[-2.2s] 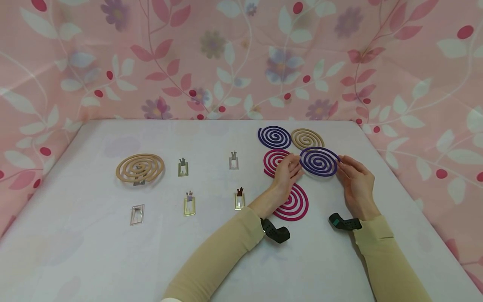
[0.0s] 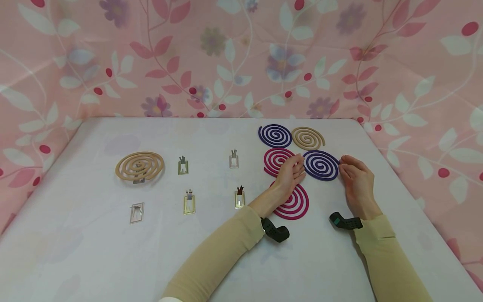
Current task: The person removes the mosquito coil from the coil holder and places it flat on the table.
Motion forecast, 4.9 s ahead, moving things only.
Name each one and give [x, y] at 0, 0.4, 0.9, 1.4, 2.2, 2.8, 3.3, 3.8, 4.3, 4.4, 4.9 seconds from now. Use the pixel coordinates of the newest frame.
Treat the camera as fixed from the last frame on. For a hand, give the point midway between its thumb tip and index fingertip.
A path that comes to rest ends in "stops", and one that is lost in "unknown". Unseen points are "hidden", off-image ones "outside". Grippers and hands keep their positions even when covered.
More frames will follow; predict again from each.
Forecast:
left hand: [302, 156] [302, 153] [297, 142] [261, 145] [170, 138] [102, 121] [83, 121] [90, 128] [106, 140] [107, 143] [112, 151]
right hand: [343, 158] [345, 156] [342, 145] [321, 136] [258, 122] [183, 111] [164, 121] [158, 135] [158, 150] [157, 151] [155, 157]

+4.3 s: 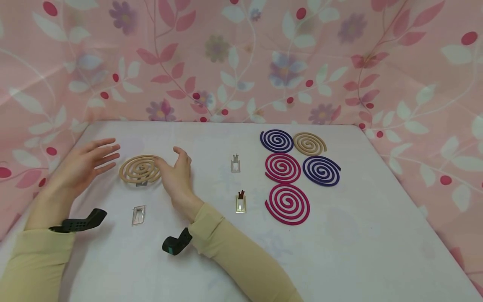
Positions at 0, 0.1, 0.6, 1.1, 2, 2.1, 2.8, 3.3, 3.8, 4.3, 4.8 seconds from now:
beige mosquito coil: [143, 169] [143, 169] [143, 169] [143, 170] [143, 167] [143, 167] [143, 159] [147, 152] [152, 148] [163, 145] [171, 144]
left hand: [110, 143] [112, 146] [117, 154] [121, 159] [119, 162] [119, 161] [119, 154] [120, 146] [126, 143] [136, 142] [143, 143]
right hand: [160, 153] [160, 155] [158, 160] [160, 169] [159, 168] [158, 167] [162, 158] [168, 149] [175, 144] [185, 139] [193, 136]

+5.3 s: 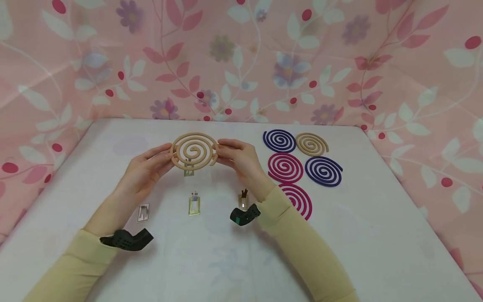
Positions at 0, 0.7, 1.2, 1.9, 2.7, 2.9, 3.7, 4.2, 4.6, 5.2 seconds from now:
beige mosquito coil: [194, 151] [230, 167] [250, 177] [281, 183] [310, 181] [316, 180] [323, 185] [325, 187] [326, 189] [330, 193]
left hand: [168, 150] [205, 166] [226, 177] [258, 180] [289, 173] [296, 172] [301, 175] [304, 180] [306, 184] [310, 187]
right hand: [215, 145] [251, 164] [274, 172] [303, 178] [333, 178] [338, 177] [343, 178] [346, 179] [347, 180] [350, 182]

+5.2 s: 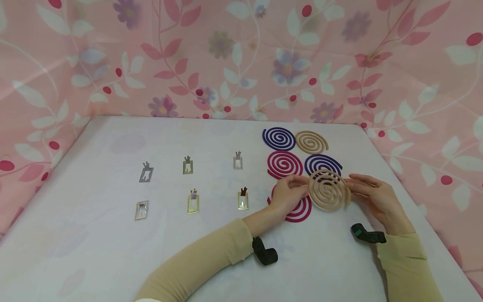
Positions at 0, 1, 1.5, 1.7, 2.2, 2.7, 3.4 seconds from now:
beige mosquito coil: [329, 190] [337, 199] stops
left hand: [310, 185] [319, 197] [319, 198] [320, 198] [321, 198] [321, 198] [302, 171]
right hand: [350, 180] [352, 184] [353, 185] [354, 185] [355, 182] [355, 180] [360, 174]

